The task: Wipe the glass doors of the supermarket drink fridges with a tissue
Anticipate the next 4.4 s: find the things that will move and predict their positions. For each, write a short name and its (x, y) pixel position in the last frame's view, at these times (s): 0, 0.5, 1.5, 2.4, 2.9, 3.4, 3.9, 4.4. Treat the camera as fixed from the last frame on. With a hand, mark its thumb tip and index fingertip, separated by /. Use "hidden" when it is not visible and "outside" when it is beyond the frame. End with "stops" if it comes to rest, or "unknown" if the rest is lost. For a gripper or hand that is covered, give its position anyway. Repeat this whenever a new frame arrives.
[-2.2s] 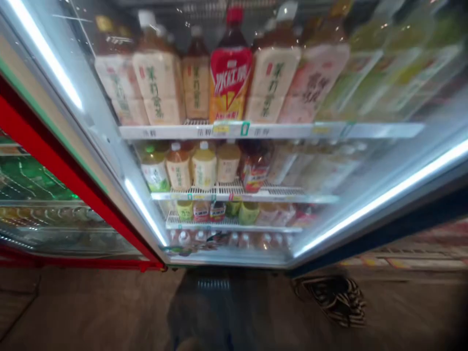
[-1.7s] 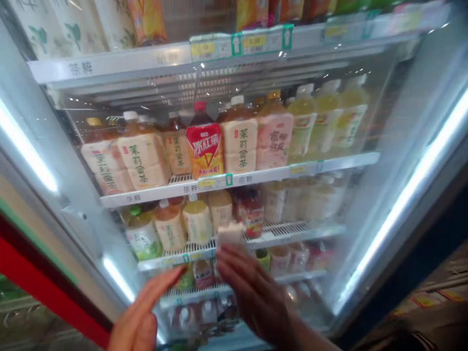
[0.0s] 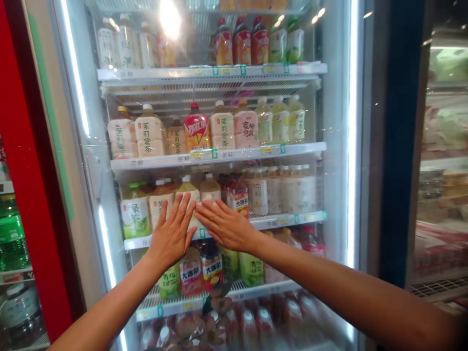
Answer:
white tissue: (207, 209) (235, 196) (294, 170) (213, 227) (202, 229) (231, 243) (263, 222) (301, 223)
left hand: (194, 224)/(194, 199) (230, 205)/(234, 176) (259, 202)/(267, 172) (185, 257)/(184, 236) (175, 268)/(168, 247) (200, 260)/(195, 237) (230, 250)/(224, 227) (254, 247)/(256, 223)
right hand: (208, 224)/(195, 205) (252, 192)/(244, 171) (280, 195)/(286, 171) (199, 246)/(204, 225) (188, 251)/(191, 229) (218, 250)/(223, 229) (251, 237)/(261, 216) (288, 232)/(302, 212)

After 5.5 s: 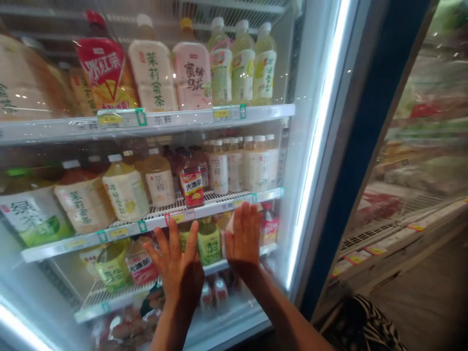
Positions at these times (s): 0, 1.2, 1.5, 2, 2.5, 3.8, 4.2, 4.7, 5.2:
white tissue: (238, 221) (37, 233) (1, 246) (41, 137) hidden (287, 103) (239, 41) (66, 54) outside
left hand: (190, 248)/(194, 225) (29, 292)/outside (5, 296)/outside (33, 222)/outside (108, 174)/(60, 115) (229, 150)/(249, 98) (183, 130)/(185, 68) (29, 150)/outside outside
right hand: (236, 225)/(248, 206) (45, 272)/outside (24, 265)/outside (57, 210)/(9, 162) (145, 164)/(112, 136) (271, 129)/(287, 88) (217, 108)/(226, 44) (87, 120)/(5, 31) outside

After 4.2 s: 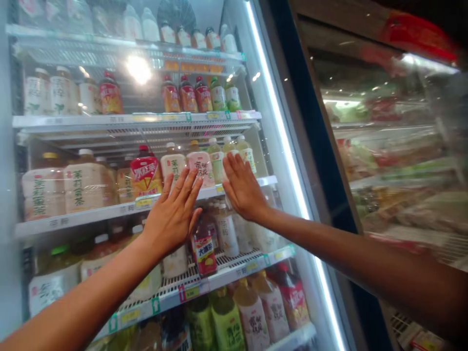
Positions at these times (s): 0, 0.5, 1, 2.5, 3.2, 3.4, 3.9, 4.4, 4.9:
white tissue: (233, 162) (144, 180) (39, 184) (219, 186) hidden hidden hidden hidden (58, 225)
left hand: (203, 211)/(205, 179) (102, 234)/(85, 197) (30, 266)/outside unknown
right hand: (224, 192)/(227, 166) (140, 209)/(123, 179) (28, 229)/(15, 195) (209, 210)/(213, 182) (270, 206)/(285, 183) (271, 215)/(282, 192) (254, 218)/(268, 193) (166, 215)/(172, 175) (46, 277)/(43, 229)

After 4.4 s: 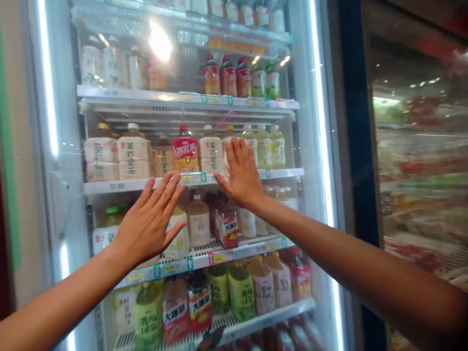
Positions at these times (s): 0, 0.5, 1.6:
white tissue: hidden (127, 185) (216, 295)
left hand: (189, 224)/(186, 184) (119, 258)/(100, 224) (183, 318)/(179, 291)
right hand: (211, 188)/(224, 152) (121, 225)/(116, 187) (214, 312)/(207, 291)

